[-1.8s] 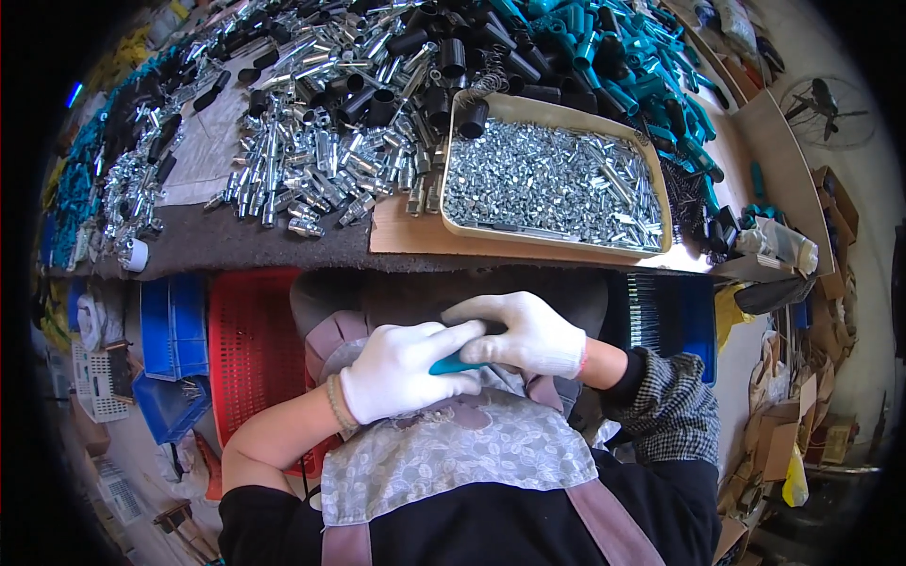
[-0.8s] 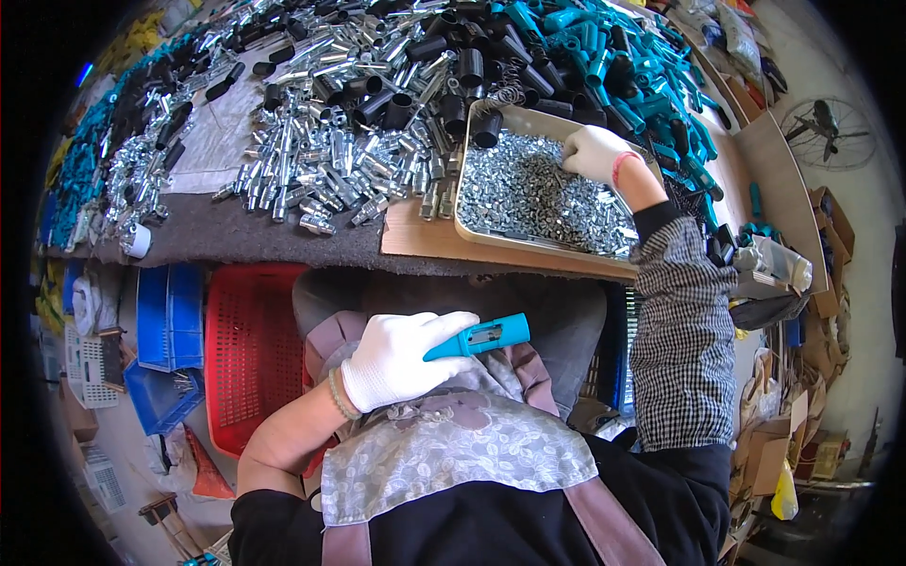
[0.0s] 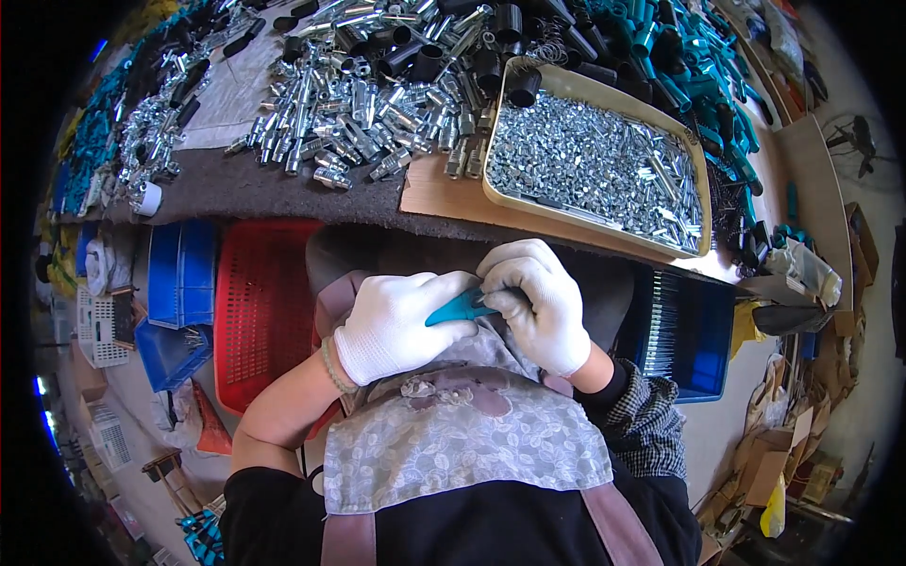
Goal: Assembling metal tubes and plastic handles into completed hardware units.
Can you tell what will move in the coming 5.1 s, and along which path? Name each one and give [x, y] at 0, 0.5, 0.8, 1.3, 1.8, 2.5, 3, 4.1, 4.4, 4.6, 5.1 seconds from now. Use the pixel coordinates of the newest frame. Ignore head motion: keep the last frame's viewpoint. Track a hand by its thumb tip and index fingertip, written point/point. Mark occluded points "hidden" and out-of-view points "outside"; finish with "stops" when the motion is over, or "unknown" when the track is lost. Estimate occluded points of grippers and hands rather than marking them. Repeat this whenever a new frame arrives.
teal plastic barrel with metal tube: [460, 307] [461, 317] [458, 309] [501, 300] [490, 301] [496, 302] [467, 294] [504, 275] [497, 274] [485, 261] [476, 240]
left hand: [469, 330]/[470, 285] [465, 338]/[470, 298] [458, 331]/[475, 287] [466, 324]/[491, 275] [458, 326]/[480, 278] [459, 324]/[485, 256] [455, 316]/[484, 234] [463, 308]/[486, 267] [467, 305]/[483, 261] [466, 293]/[472, 249] [456, 258]/[470, 227]
right hand: [486, 297]/[494, 285] [488, 317]/[500, 296] [469, 307]/[489, 281] [542, 112]/[545, 107] [541, 153]/[539, 149] [505, 275]/[508, 261] [486, 304]/[487, 276] [571, 179]/[576, 177] [561, 178]/[569, 176] [590, 162]/[588, 154] [486, 253]/[482, 243]

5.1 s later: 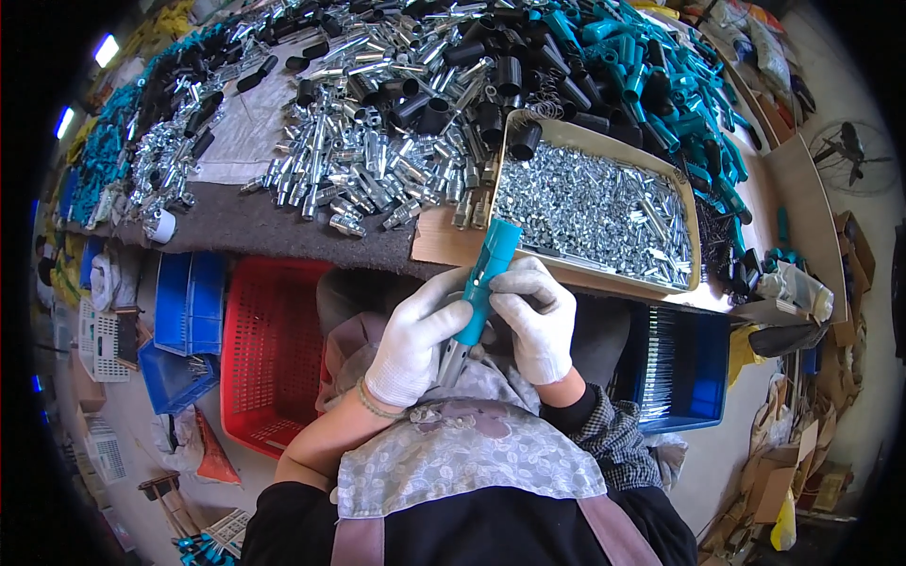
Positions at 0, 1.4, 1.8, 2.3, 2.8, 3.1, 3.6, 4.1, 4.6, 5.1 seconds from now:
teal plastic barrel with metal tube: [483, 287] [411, 232] [419, 252] [483, 306] [512, 346] [525, 351] [523, 358] [508, 357] [503, 333] [504, 323]
black plastic sleeve: [490, 120] hidden [463, 109] [522, 232] [542, 310] [551, 344] [552, 350] [543, 347] [537, 320] [536, 310]
coil spring: hidden hidden hidden hidden hidden hidden hidden [675, 177] [597, 305] [588, 294]
left hand: [464, 304]/[476, 275] [381, 237]/[416, 228] [399, 262]/[426, 245] [456, 302]/[493, 289] [539, 347]/[535, 297] [563, 382]/[560, 324] [555, 385]/[562, 328] [543, 381]/[549, 321] [541, 361]/[539, 296] [546, 352]/[538, 283]
right hand: [491, 299]/[488, 290] [471, 130]/[493, 114] [480, 122]/[483, 98] [532, 256]/[533, 200] [545, 318]/[564, 282] [634, 290]/[630, 283] [679, 172]/[687, 170] [678, 193]/[681, 188] [604, 317]/[593, 299] [709, 176]/[716, 170]

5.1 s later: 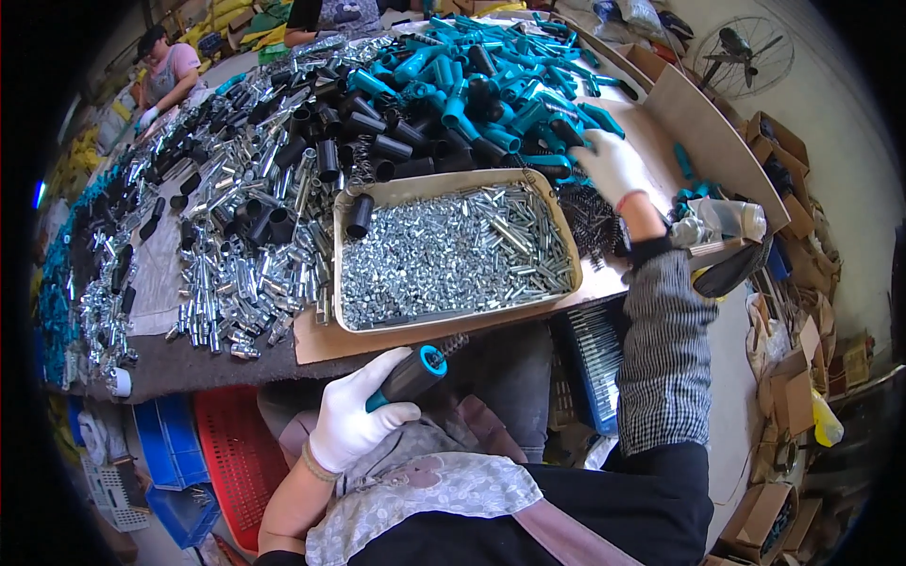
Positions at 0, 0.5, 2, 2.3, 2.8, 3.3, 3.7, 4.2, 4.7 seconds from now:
teal plastic barrel with metal tube: [378, 400] [369, 402] hidden [326, 447] hidden hidden hidden [353, 414] [350, 408]
black plastic sleeve: [411, 376] [402, 378] [366, 434] [353, 426] [315, 411] [355, 454] [327, 419] hidden hidden
teal pistol-grip handle: hidden [599, 144] [439, 429] [405, 399] [358, 377] [408, 437] [347, 380] [433, 449] [418, 455]
left hand: [425, 415]/[403, 352] [406, 416]/[389, 356] [350, 458]/[348, 413] [343, 455]/[333, 429] [328, 432]/[319, 416] [344, 455]/[337, 436] [352, 444]/[341, 426] [328, 415]/[324, 396] [256, 358]/[250, 344]
right hand: [572, 159]/[580, 149] [601, 150]/[598, 119] [398, 421]/[391, 415] [445, 343]/[393, 323] [401, 404]/[372, 385] [389, 387]/[362, 369] [379, 437]/[359, 420] [366, 433]/[362, 416] [355, 436]/[343, 402]

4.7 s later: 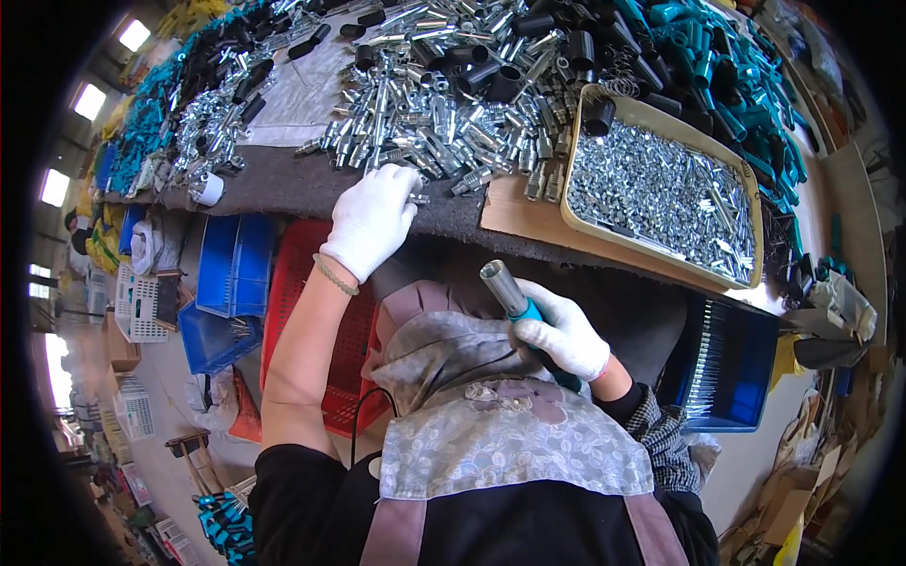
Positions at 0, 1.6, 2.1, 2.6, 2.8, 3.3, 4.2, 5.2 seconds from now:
teal plastic barrel with metal tube: [512, 297] [536, 328] [531, 328] [537, 328] [537, 327] [546, 331] hidden hidden
teal pistol-grip handle: [563, 374] [627, 338] [633, 342] [634, 342] [639, 340] [638, 337] [510, 326] [521, 316]
silver metal nozzle fitting: [416, 198] [500, 308] [485, 306] [499, 308] [493, 305] [508, 315] hidden hidden
left hand: [411, 206]/[411, 188] [481, 323]/[506, 303] [474, 312]/[479, 297] [480, 323]/[501, 307] [482, 323]/[494, 294] [484, 332]/[506, 316] [498, 348]/[514, 309] [527, 331]/[523, 312]
right hand: [511, 330]/[500, 288] [524, 342]/[519, 311] [521, 344]/[519, 312] [524, 342]/[523, 310] [525, 342]/[524, 311] [529, 342]/[526, 310] [514, 292]/[515, 289] [516, 297]/[511, 301]

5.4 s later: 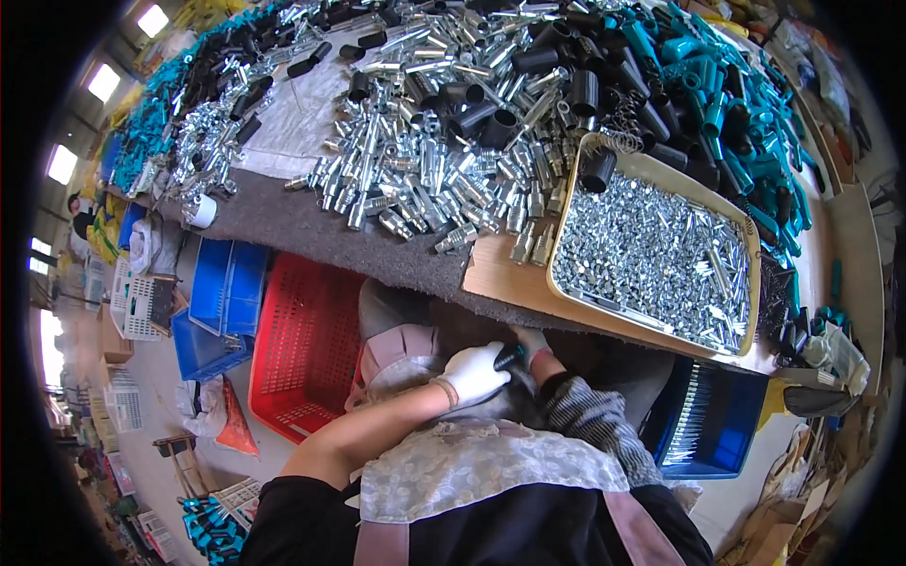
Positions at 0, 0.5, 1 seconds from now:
teal pistol-grip handle: [510, 355] [462, 342] [391, 319]
left hand: [504, 373]/[499, 356] [509, 368]/[500, 354] [383, 351]/[384, 313]
right hand: [505, 324]/[501, 324] [494, 334]/[500, 318] [561, 322]/[556, 312]

